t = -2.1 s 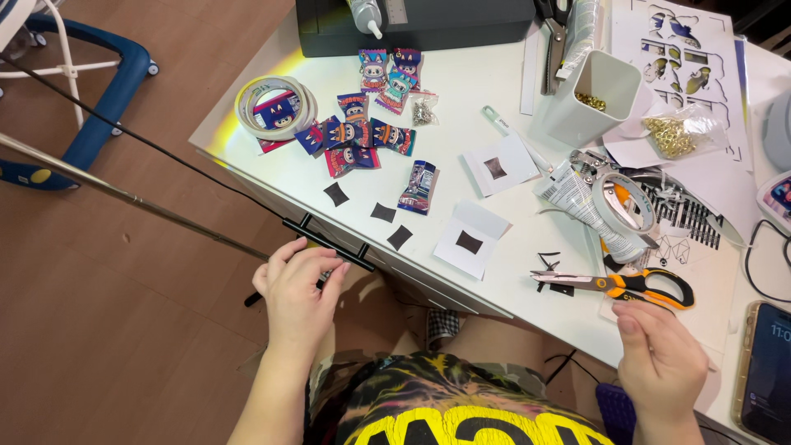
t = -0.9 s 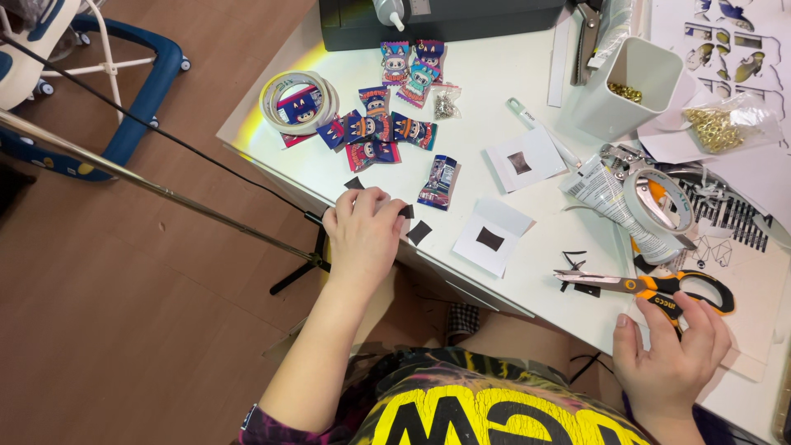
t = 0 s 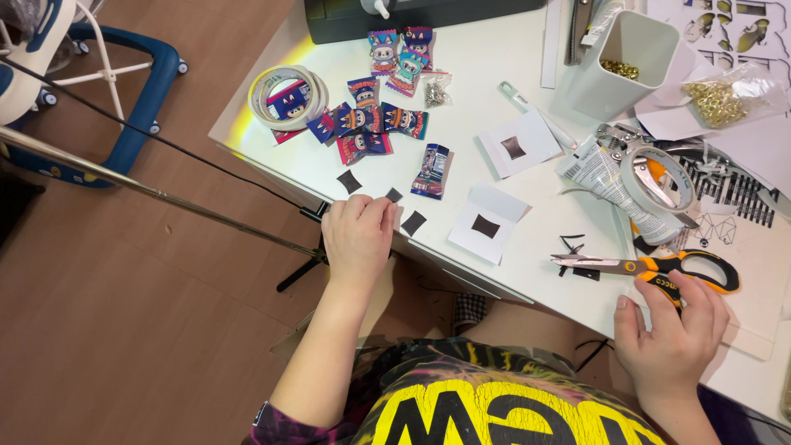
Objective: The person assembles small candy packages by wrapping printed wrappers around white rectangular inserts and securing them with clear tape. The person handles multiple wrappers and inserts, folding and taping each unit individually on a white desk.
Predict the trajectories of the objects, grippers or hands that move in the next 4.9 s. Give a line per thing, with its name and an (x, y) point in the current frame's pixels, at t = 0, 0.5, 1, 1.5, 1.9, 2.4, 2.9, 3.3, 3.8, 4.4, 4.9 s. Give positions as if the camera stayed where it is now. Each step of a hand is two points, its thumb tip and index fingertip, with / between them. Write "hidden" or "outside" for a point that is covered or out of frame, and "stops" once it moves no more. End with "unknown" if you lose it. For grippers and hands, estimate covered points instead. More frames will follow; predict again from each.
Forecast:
small black insert: (393, 195) (393, 201) (393, 201) (393, 201) (394, 199) (392, 209) (388, 248) (422, 261) (476, 281) stops
small black insert: (413, 222) (414, 222) (423, 229) (436, 229) stops
roll of white tape: (658, 180) (658, 180) (658, 180) (658, 180) (658, 180) (658, 180) (658, 179) (722, 150) (554, 252) (550, 269) (558, 264)
left hand: (393, 207)/(386, 207) (399, 225)/(402, 216) (423, 242)/(413, 233) (388, 216)/(380, 200) (392, 213)/(384, 200) (392, 216)/(388, 215) (391, 259)/(380, 243) (422, 272)/(420, 266) (476, 289)/(481, 287) (480, 292)/(481, 292) (477, 290)/(483, 270)
right hand: (632, 295)/(641, 284) (631, 295)/(641, 284) (630, 295)/(640, 284) (631, 294)/(639, 284) (630, 295)/(638, 284) (644, 299)/(648, 290) (650, 212)/(665, 195) (669, 184)/(685, 178) (538, 286)/(542, 270) (510, 304)/(515, 289) (507, 299)/(521, 285)

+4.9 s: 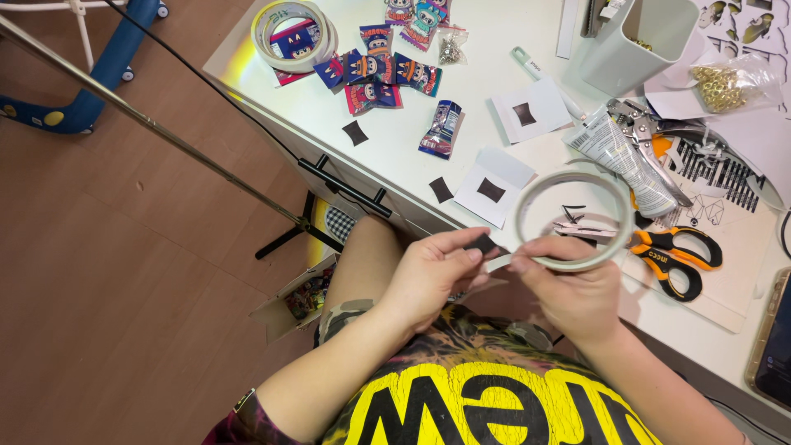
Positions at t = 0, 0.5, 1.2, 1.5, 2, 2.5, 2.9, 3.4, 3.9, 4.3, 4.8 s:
small black insert: (481, 246) (487, 260) (495, 259) (491, 261) (505, 261) (459, 218) (474, 235) (498, 255) (508, 271) (496, 247) (502, 254)
roll of white tape: (573, 221) (553, 222) (581, 232) (572, 240) (592, 251) (696, 198) (658, 152) (674, 161) stops
left hand: (480, 253)/(485, 234) (477, 266)/(498, 241) (495, 265)/(503, 247) (501, 260)/(505, 254) (502, 255)/(506, 257) (450, 225)/(461, 210) (469, 242)/(470, 239) (496, 255)/(502, 263) (494, 268)/(503, 266) (480, 250)/(484, 251) (496, 262)/(496, 266)
right hand: (511, 261)/(526, 247) (499, 260)/(509, 253) (516, 249)/(525, 245) (519, 259)/(527, 245) (518, 271)/(530, 260) (627, 197)/(641, 204) (616, 184)/(639, 171) (510, 243)/(511, 282) (511, 252)/(531, 285) (519, 258)/(524, 256) (510, 266)/(509, 263)

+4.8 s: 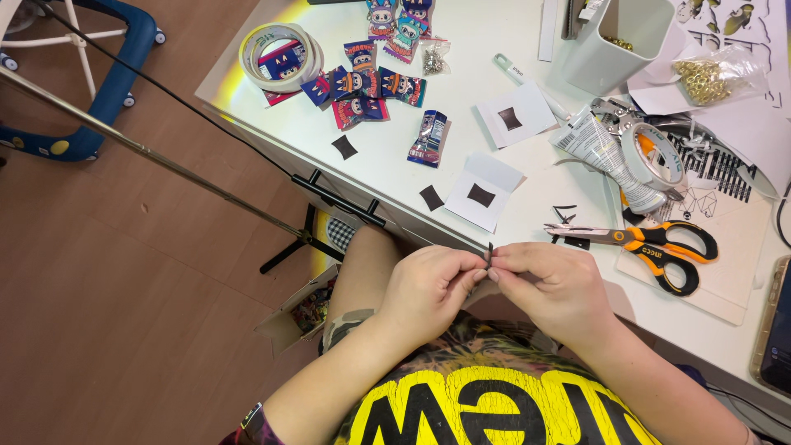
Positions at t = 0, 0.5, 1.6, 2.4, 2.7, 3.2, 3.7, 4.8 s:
small black insert: (489, 257) (492, 257) (529, 242) (537, 241) (511, 231) hidden hidden hidden
dark blue open-ended candy wrapper: (428, 138) (428, 138) (428, 138) (462, 188) (479, 202) (492, 213) (490, 208) (484, 209)
left hand: (482, 266)/(483, 269) (485, 268)/(487, 271) (513, 239)/(511, 229) (475, 197)/(464, 163) (488, 209)/(480, 181) (499, 213)/(490, 193) (481, 214)/(486, 187) (488, 208)/(476, 192)
right hand: (498, 269)/(497, 266) (508, 267)/(499, 266) (548, 244)/(547, 241) (568, 242)/(570, 242) (536, 235)/(531, 234) (507, 239)/(506, 232) (483, 253)/(503, 222) (486, 237)/(501, 224)

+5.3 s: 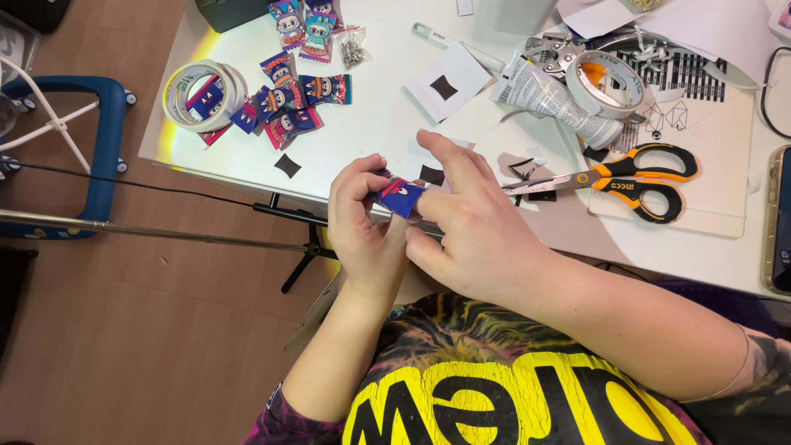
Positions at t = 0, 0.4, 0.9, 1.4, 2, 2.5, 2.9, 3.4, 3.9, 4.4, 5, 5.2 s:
dark blue open-ended candy wrapper: (398, 197) (414, 208) (445, 228) (446, 263) (434, 274) (439, 308) (439, 268) (445, 263) (448, 283) (435, 249) (446, 281) (433, 267)
left hand: (408, 187)/(385, 184) (414, 229)/(407, 192) (414, 242)/(408, 237) (412, 269)/(407, 271) (397, 277)/(399, 278) (410, 292)/(410, 282) (407, 293)/(406, 284) (401, 281)/(401, 271) (410, 294)/(410, 283) (407, 263)/(412, 279) (420, 286)/(426, 289) (411, 275)/(413, 273)
right hand: (416, 226)/(421, 213) (427, 228)/(425, 227) (440, 259)/(413, 213) (439, 281)/(429, 267) (432, 282)/(437, 274) (433, 303)/(422, 271) (450, 292)/(451, 278) (460, 285)/(459, 253) (438, 316)/(412, 293) (445, 292)/(456, 204) (431, 308)/(432, 251) (425, 296)/(422, 242)

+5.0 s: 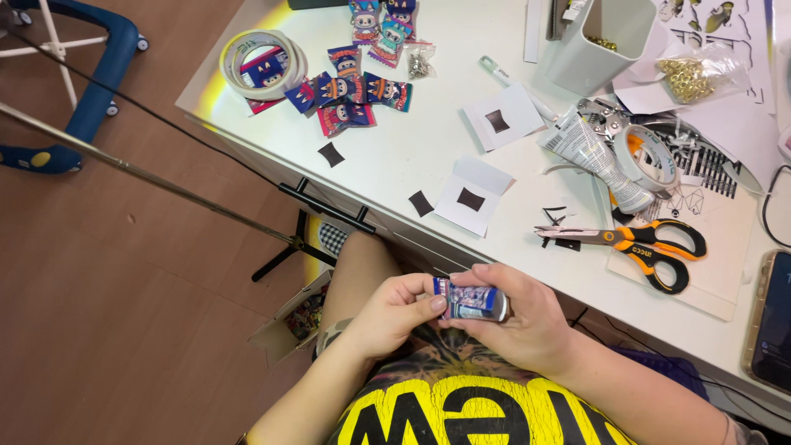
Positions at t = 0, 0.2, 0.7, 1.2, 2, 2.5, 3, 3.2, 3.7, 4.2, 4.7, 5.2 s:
dark blue open-ended candy wrapper: (471, 303) (461, 286) (408, 151) (405, 144) stops
white-backed printed wrapper with black insert: (472, 197) (472, 197) (472, 197) (472, 197) (483, 182) (474, 196) (468, 195) (467, 194) (471, 192) (469, 197) (459, 215) (460, 219)
left hand: (444, 302)/(448, 307) (434, 289)/(436, 288) (393, 163)/(378, 138) (375, 171)/(370, 156) (372, 256)/(378, 242) (471, 268)/(483, 251) (466, 244)/(477, 213) (467, 243)/(477, 212) (467, 238)/(475, 214) (468, 251)/(467, 221) (443, 229)/(443, 225) (451, 243)/(455, 236)
right hand: (455, 326)/(475, 270) (457, 314)/(471, 260) (525, 195)/(519, 189) (504, 161)/(490, 160) (504, 198)/(502, 192) (489, 210)/(482, 201) (482, 198)/(476, 194) (482, 198)/(475, 196) (482, 200)/(474, 196) (480, 200)/(475, 194) (465, 221)/(463, 214) (460, 233)/(457, 231)

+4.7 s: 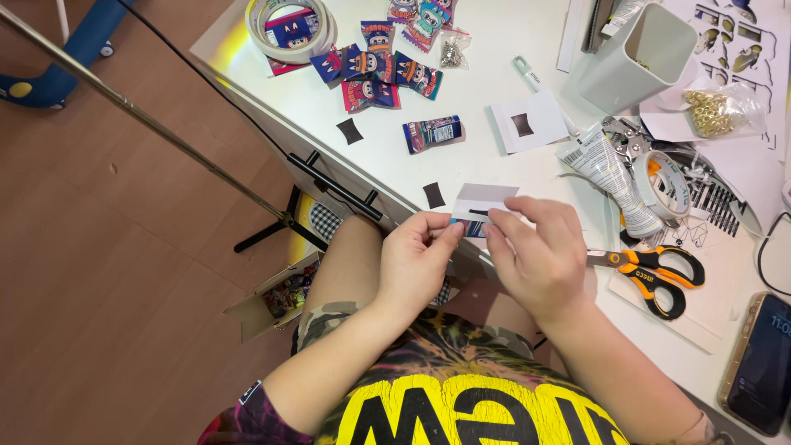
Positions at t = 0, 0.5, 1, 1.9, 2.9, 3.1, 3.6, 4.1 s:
white-backed printed wrapper with black insert: (482, 213) (485, 217) (482, 217) (427, 195) (471, 231) (471, 230) (478, 243) (481, 246)
left hand: (460, 225)/(460, 222) (470, 240)/(474, 234) (466, 246)/(477, 238) (396, 202)/(390, 192) (474, 248)/(452, 218) (478, 252)/(459, 224) (482, 260)/(470, 233) (473, 259)/(463, 225)
right hand: (489, 220)/(488, 213) (482, 231)/(479, 229) (487, 235)/(482, 235) (616, 194)/(610, 209) (493, 241)/(497, 230) (492, 243)/(489, 233) stops

